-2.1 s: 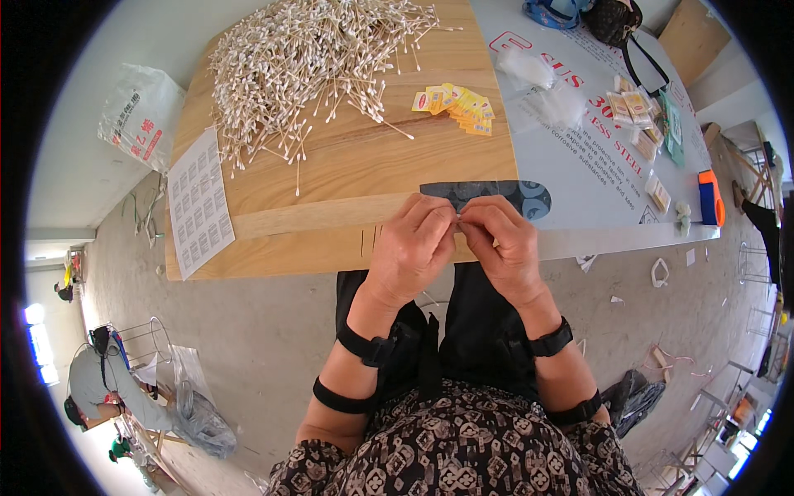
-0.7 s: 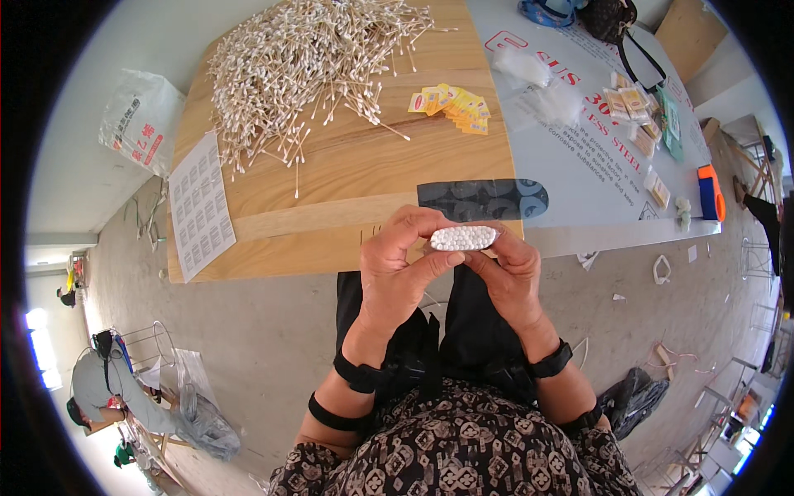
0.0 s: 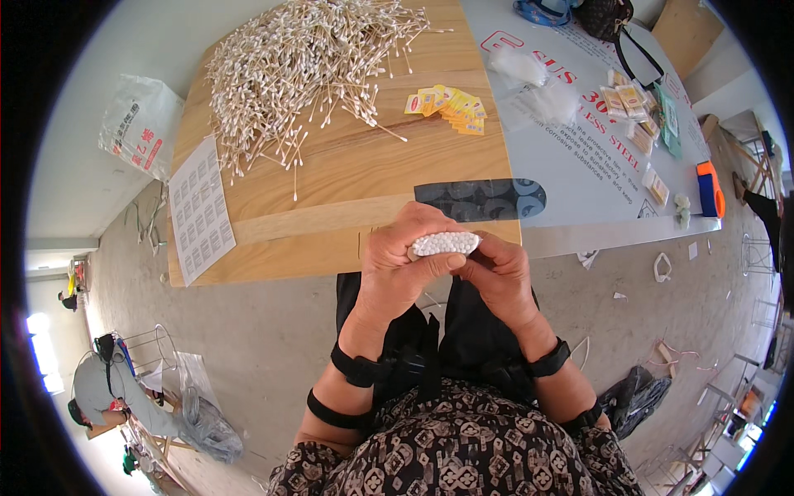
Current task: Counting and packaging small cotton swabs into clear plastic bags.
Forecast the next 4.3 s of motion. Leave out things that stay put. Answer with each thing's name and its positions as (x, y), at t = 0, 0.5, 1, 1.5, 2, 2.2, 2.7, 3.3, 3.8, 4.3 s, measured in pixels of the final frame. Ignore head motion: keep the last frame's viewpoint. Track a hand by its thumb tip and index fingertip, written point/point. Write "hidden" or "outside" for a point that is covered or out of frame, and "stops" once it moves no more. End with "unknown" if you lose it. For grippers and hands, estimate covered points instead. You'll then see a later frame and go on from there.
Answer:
clear bag packed with cotton swabs: (445, 244) (467, 212) (452, 239) (448, 245) (466, 250) (458, 239) (618, 142) (634, 156) stops
small clear zip bag: hidden hidden hidden hidden hidden hidden hidden hidden (550, 102) (489, 219)
left hand: (464, 261)/(459, 231) (438, 246)/(435, 225) (434, 238)/(434, 233) (428, 242)/(430, 239) (430, 249)/(435, 240) (424, 235)/(431, 227) (391, 187)/(389, 178) (376, 191)/(374, 185) (371, 188)/(371, 185) (482, 219)/(477, 223)
right hand: (450, 260)/(450, 249) (484, 225)/(477, 241) (472, 239)/(476, 222) (461, 239)/(466, 231) (494, 249)/(494, 242) (510, 246)/(511, 233) (623, 160)/(628, 147) (517, 125)/(523, 119) (544, 132)/(548, 129) (488, 275)/(498, 263)

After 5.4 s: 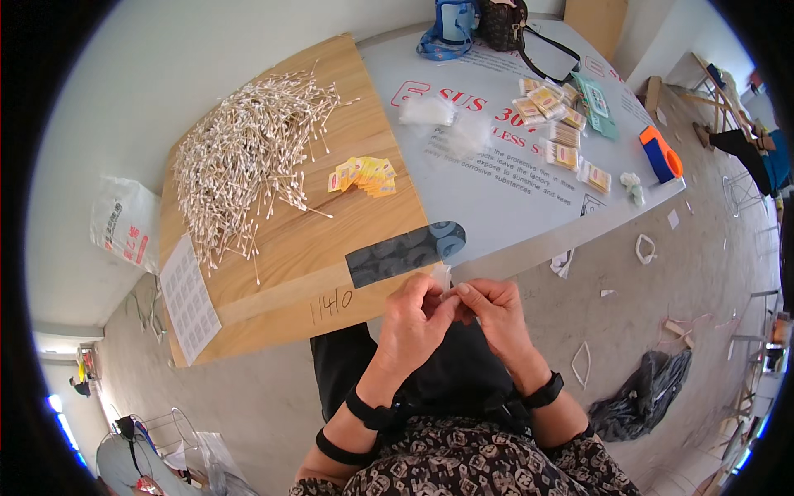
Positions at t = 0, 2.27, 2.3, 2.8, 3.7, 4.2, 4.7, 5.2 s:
small clear zip bag: (444, 283) (460, 282) stops
left hand: (453, 298)/(437, 295) (456, 279)/(458, 285) stops
right hand: (460, 285)/(448, 300) (467, 287)/(465, 286) stops

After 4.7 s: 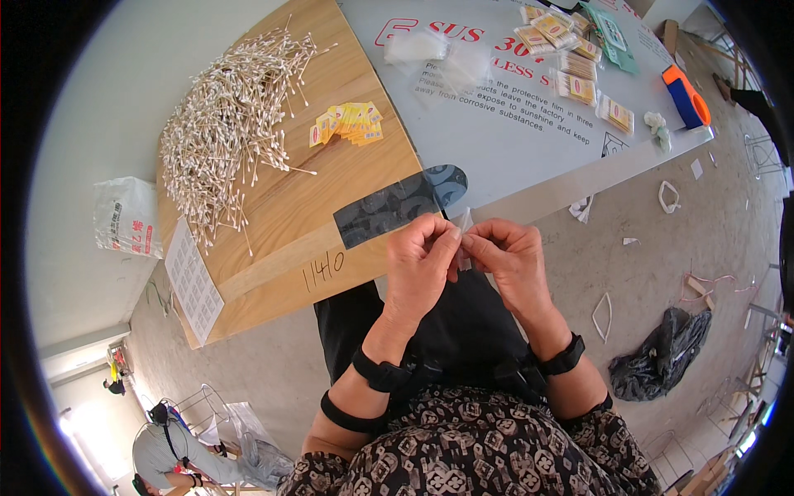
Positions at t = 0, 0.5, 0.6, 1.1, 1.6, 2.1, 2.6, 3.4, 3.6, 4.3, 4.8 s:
small clear zip bag: (464, 239) (465, 238) (466, 238) (469, 243) (468, 242) (489, 186) (488, 164) (471, 169) (482, 168) (441, 187) (451, 185)
left hand: (457, 228)/(460, 242) (459, 232)/(459, 242) (458, 232)/(458, 242) (463, 230)/(454, 243) (466, 227)/(459, 241) (460, 184)/(468, 173) (462, 151)/(463, 149) (438, 156)/(452, 150) (442, 158)/(462, 146) (417, 173)/(413, 172) (367, 172)/(357, 154)
right hand: (465, 236)/(462, 247) (465, 232)/(463, 245) (466, 232)/(464, 245) (474, 241)/(475, 249) (472, 240)/(474, 249) (499, 198)/(506, 211) (488, 173)/(479, 182) (471, 180)/(464, 185) (472, 181)/(468, 185) (425, 216)/(434, 227) (433, 218)/(453, 238)

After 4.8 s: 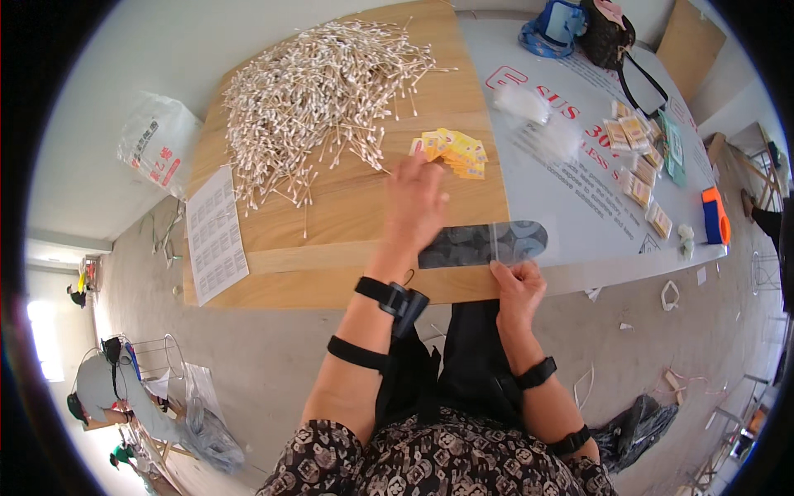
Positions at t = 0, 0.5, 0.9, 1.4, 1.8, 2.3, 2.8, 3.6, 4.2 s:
left hand: (451, 200)/(449, 181) (383, 231)/(371, 201) (351, 215)/(349, 193) (368, 233)/(362, 210) (385, 248)/(382, 237) (355, 180)/(337, 155) (362, 217)/(356, 199) (356, 196)/(355, 192) (365, 236)/(365, 232)
right hand: (495, 263)/(508, 286) (479, 283)/(493, 280) (409, 236)/(408, 223) (405, 231)/(414, 211) (413, 245)/(414, 241) (410, 248)/(411, 244) (412, 253)/(416, 248) (417, 254)/(415, 244) (407, 251)/(405, 221)

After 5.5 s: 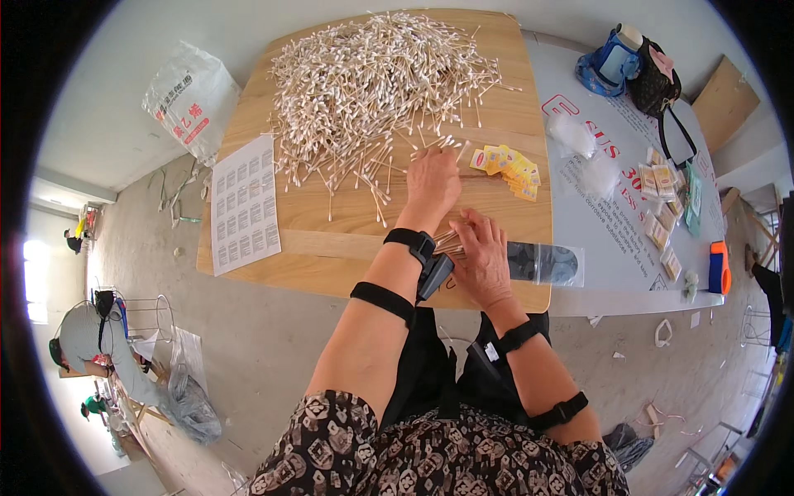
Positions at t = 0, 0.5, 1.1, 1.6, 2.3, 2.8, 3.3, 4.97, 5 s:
bunch of cotton swabs: (449, 242) (444, 245) (447, 246) (468, 244) (478, 249) (483, 241) (480, 252) (516, 260) (516, 260)
left hand: (453, 164)/(447, 161) (440, 169)/(435, 162) (433, 187)/(431, 189) (475, 275)/(459, 231) (451, 225)/(438, 202) (495, 265)/(478, 216) (452, 229)/(435, 203) (512, 294)/(516, 247) (513, 294)/(517, 247)
right hand: (445, 258)/(456, 224) (445, 260)/(457, 223) (450, 256)/(461, 224) (509, 218)/(504, 203) (515, 215)/(501, 201) (542, 232)/(519, 216) (539, 232)/(521, 212) (541, 260)/(545, 265) (541, 261)/(546, 265)

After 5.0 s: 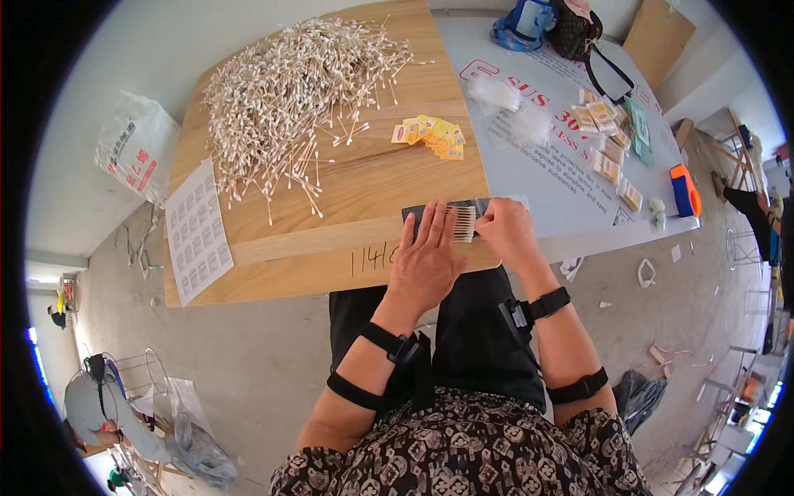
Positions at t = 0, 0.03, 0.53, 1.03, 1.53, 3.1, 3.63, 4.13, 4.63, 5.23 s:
bunch of cotton swabs: (455, 223) (455, 223) (451, 223) (463, 218) (469, 217) (485, 217) (481, 217) stops
yellow paper label: hidden hidden hidden hidden hidden (431, 166) (469, 221) (478, 215) stops
left hand: (461, 258)/(452, 210) (462, 258)/(452, 209) (470, 259)/(452, 213) (487, 245)/(458, 204) (439, 216)/(411, 190) (408, 171)/(405, 175) (452, 212)/(443, 215) (455, 212)/(435, 182) (370, 195)/(336, 172) (319, 225)/(316, 218)
right hand: (483, 219)/(490, 223) (484, 219)/(490, 223) (476, 218)/(480, 218) (481, 217)/(492, 220) (546, 213)/(551, 213) (498, 210)/(496, 209) (494, 210)/(492, 208) (497, 205)/(492, 207) (525, 217)/(521, 218) (461, 229)/(464, 223)

